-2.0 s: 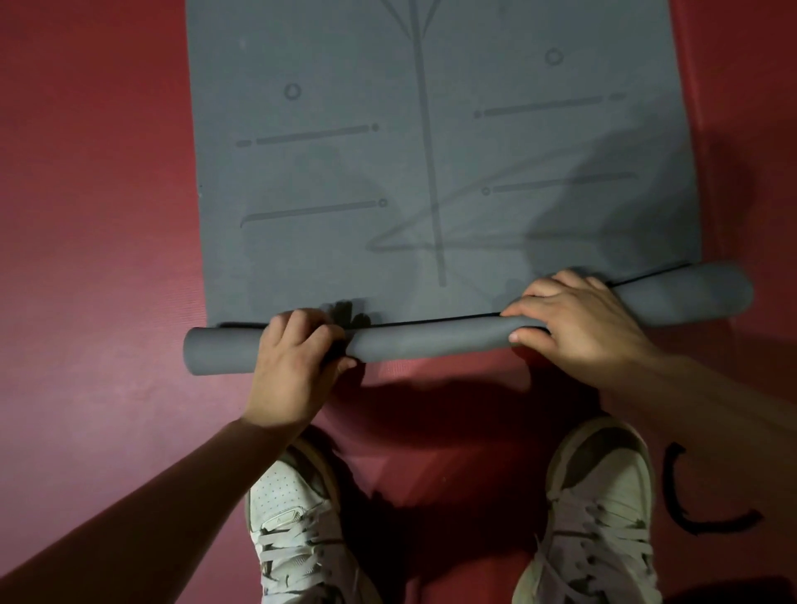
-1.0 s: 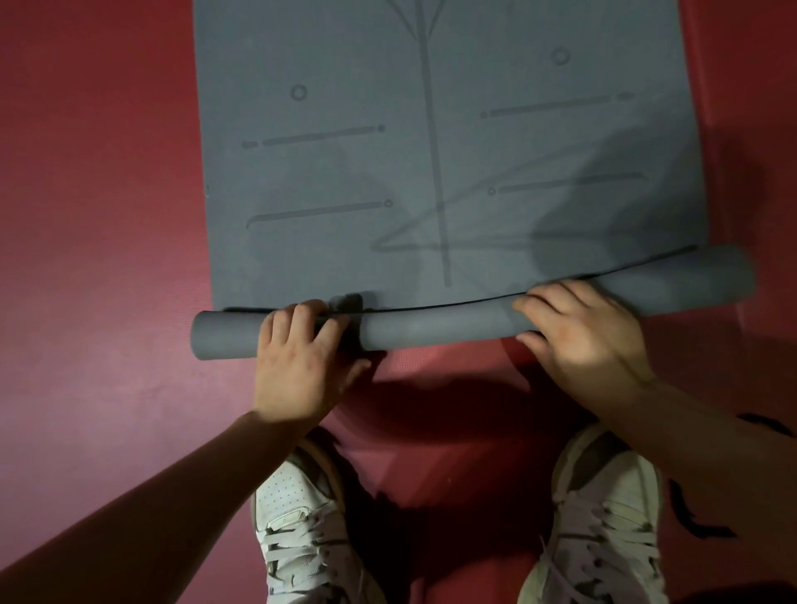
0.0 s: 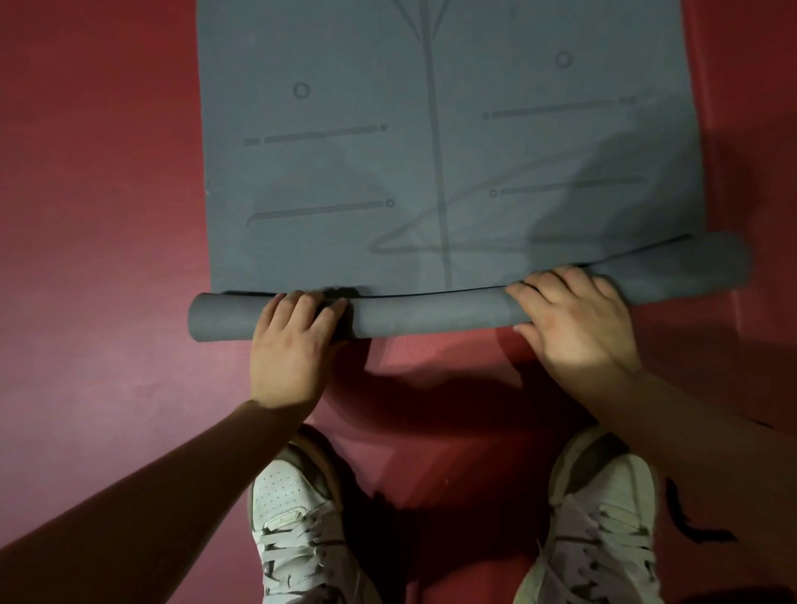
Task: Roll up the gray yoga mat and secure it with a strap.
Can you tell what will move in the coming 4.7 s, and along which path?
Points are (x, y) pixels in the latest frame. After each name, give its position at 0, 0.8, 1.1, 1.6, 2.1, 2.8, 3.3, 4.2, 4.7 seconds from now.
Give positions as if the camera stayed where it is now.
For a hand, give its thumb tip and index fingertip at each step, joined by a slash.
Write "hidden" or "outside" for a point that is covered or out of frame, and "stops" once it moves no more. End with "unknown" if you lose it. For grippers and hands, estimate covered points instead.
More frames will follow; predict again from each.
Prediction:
gray yoga mat: (457, 189) (448, 204) (446, 204) (448, 203) (446, 199) (447, 194) (448, 188) (448, 180) (447, 170)
left hand: (339, 334)/(331, 301) (326, 380)/(320, 347) (328, 371)/(321, 338) (324, 365)/(320, 339) (323, 346)/(314, 320) (326, 350)/(314, 314) (323, 336)/(308, 310) (324, 312)/(305, 293) (328, 325)/(309, 280)
right hand: (521, 330)/(519, 288) (506, 366)/(499, 341) (503, 353)/(501, 333) (504, 346)/(495, 325) (505, 355)/(499, 312) (505, 335)/(498, 300) (506, 335)/(505, 298) (508, 314)/(509, 273) (510, 321)/(507, 261)

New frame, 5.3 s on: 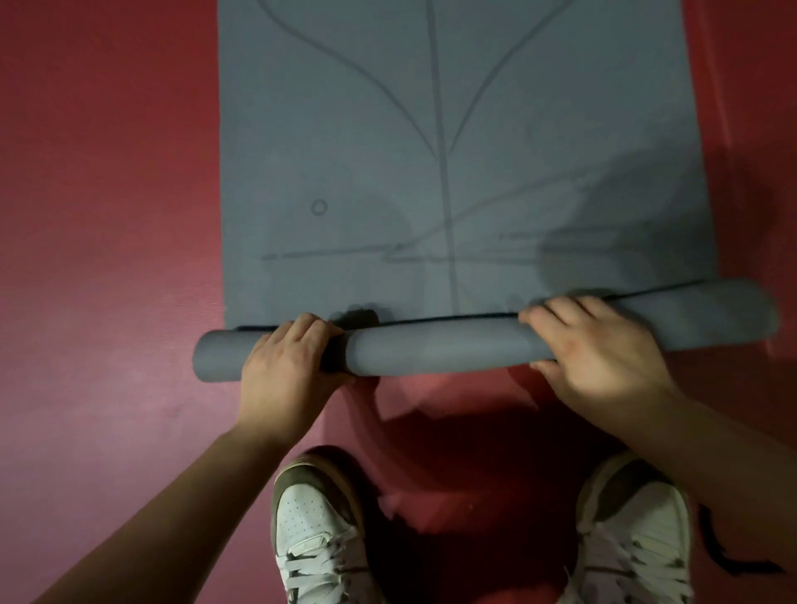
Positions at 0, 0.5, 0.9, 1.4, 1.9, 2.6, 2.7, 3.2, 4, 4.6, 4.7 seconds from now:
gray yoga mat: (470, 207) (468, 223) (469, 220) (468, 213) (466, 208) (468, 222) (468, 221) (467, 217) (467, 208) (471, 230) (472, 229)
left hand: (352, 379)/(333, 340) (349, 394)/(333, 344) (343, 375)/(329, 337) (355, 362)/(329, 315) (346, 364)/(333, 313) (345, 374)/(340, 325) (346, 371)/(342, 322) (338, 338)/(327, 310) (340, 357)/(321, 312) (348, 405)/(325, 353) (348, 399)/(328, 350)
right hand: (534, 370)/(526, 319) (532, 384)/(522, 336) (534, 363)/(524, 324) (529, 342)/(524, 306) (524, 356)/(521, 305) (524, 364)/(515, 314) (526, 361)/(517, 314) (530, 331)/(519, 297) (531, 344)/(523, 291) (528, 399)/(514, 347) (523, 391)/(510, 333)

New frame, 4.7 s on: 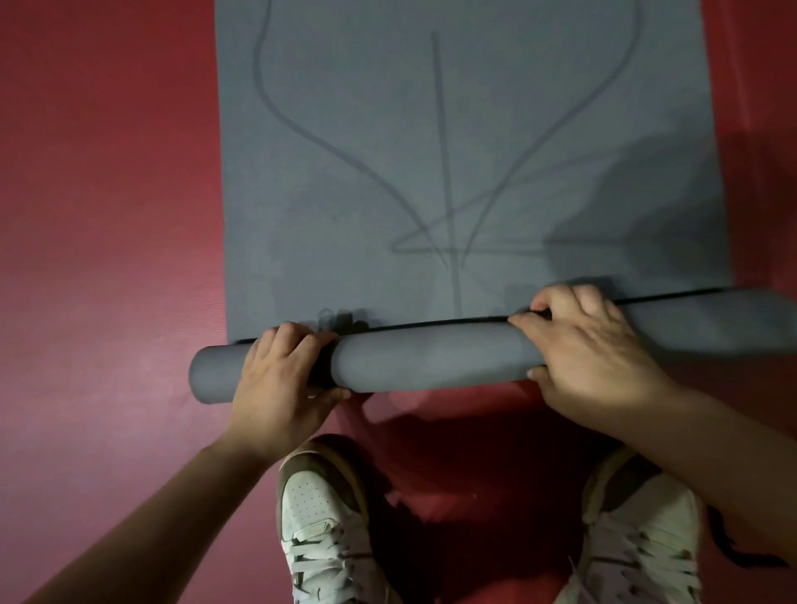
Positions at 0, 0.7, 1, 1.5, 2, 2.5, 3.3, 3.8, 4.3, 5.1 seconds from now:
gray yoga mat: (478, 217) (474, 208) (475, 205) (476, 199) (479, 212) (479, 214) (478, 204) (477, 197) (478, 197) (479, 217)
left hand: (352, 389)/(332, 339) (338, 358)/(323, 312) (334, 346)/(326, 317) (345, 377)/(323, 304) (347, 392)/(331, 335) (348, 396)/(329, 338) (348, 359)/(329, 313) (334, 338)/(323, 300) (337, 367)/(320, 308) (330, 398)/(324, 330)
right hand: (529, 381)/(517, 323) (534, 345)/(518, 303) (535, 332)/(517, 298) (524, 348)/(519, 290) (522, 381)/(522, 328) (522, 381)/(517, 325) (526, 350)/(517, 295) (517, 328)/(516, 280) (521, 352)/(519, 285) (517, 383)/(511, 321)

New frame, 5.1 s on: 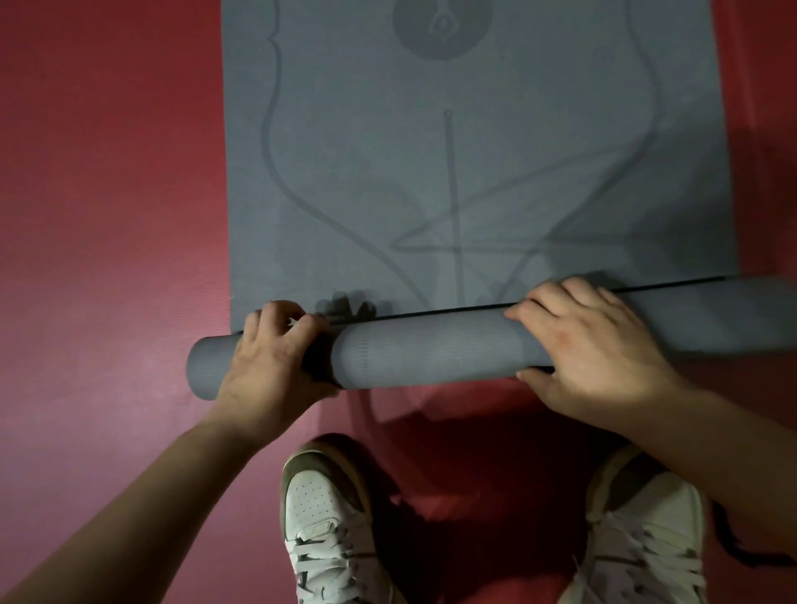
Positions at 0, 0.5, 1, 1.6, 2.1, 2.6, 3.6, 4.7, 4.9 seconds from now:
gray yoga mat: (483, 214) (482, 210) (479, 204) (480, 195) (485, 222) (482, 217) (482, 206) (487, 224) (488, 220)
left hand: (334, 396)/(328, 328) (337, 375)/(330, 321) (322, 345)/(318, 308) (340, 356)/(318, 299) (350, 416)/(338, 347) (349, 396)/(332, 337) (332, 354)/(329, 307) (340, 430)/(329, 350) (342, 419)/(331, 340)
right hand: (522, 381)/(515, 318) (522, 363)/(521, 307) (524, 325)/(524, 289) (536, 342)/(524, 281) (546, 385)/(528, 326) (544, 364)/(522, 311) (539, 327)/(528, 282) (529, 403)/(531, 330) (529, 393)/(531, 319)

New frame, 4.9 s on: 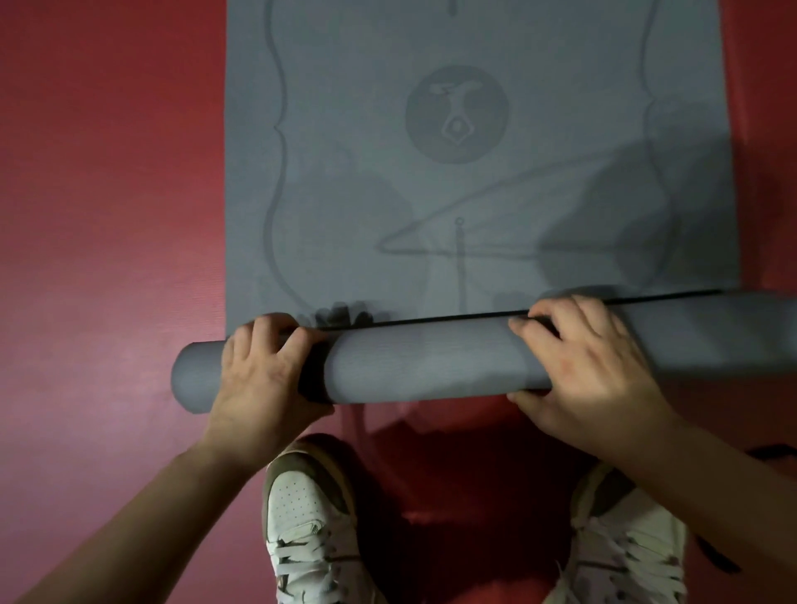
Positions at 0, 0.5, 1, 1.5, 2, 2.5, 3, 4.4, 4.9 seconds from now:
gray yoga mat: (482, 224) (482, 218) (481, 205) (481, 198) (486, 229) (488, 224) (484, 207) (480, 187) (485, 215)
left hand: (328, 421)/(319, 340) (321, 394)/(311, 327) (314, 350)/(308, 309) (320, 368)/(302, 302) (327, 438)/(325, 351) (333, 418)/(327, 340) (332, 399)/(329, 327) (328, 365)/(318, 292) (330, 420)/(325, 335)
right hand: (517, 399)/(521, 325) (513, 379)/(517, 316) (502, 353)/(511, 287) (506, 357)/(508, 272) (511, 406)/(505, 320) (516, 393)/(510, 312) (521, 370)/(519, 304) (524, 352)/(518, 265) (524, 403)/(523, 319)

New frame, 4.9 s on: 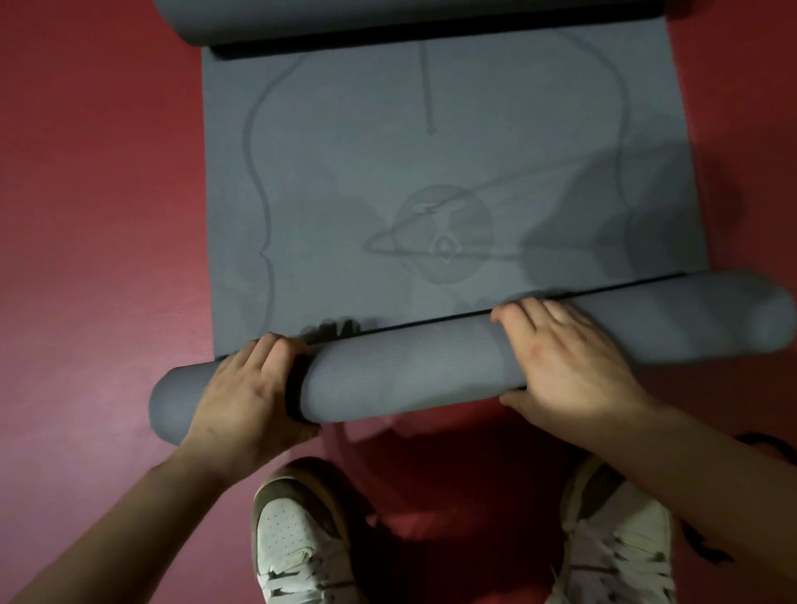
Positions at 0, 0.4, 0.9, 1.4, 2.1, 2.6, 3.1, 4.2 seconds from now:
gray yoga mat: (456, 228) (456, 226) (455, 220) (452, 197) (452, 192) (460, 221) stops
left hand: (316, 441)/(306, 356) (320, 423)/(306, 342) (316, 396)/(308, 323) (298, 362)/(295, 309) (314, 379)/(280, 308) (306, 414)/(279, 356) (315, 384)/(280, 337) (305, 402)/(292, 329)
right hand: (506, 409)/(499, 327) (500, 391)/(499, 307) (499, 366)/(499, 303) (498, 336)/(495, 280) (502, 329)/(494, 263) (505, 369)/(509, 308) (507, 356)/(503, 280) (499, 370)/(494, 300)

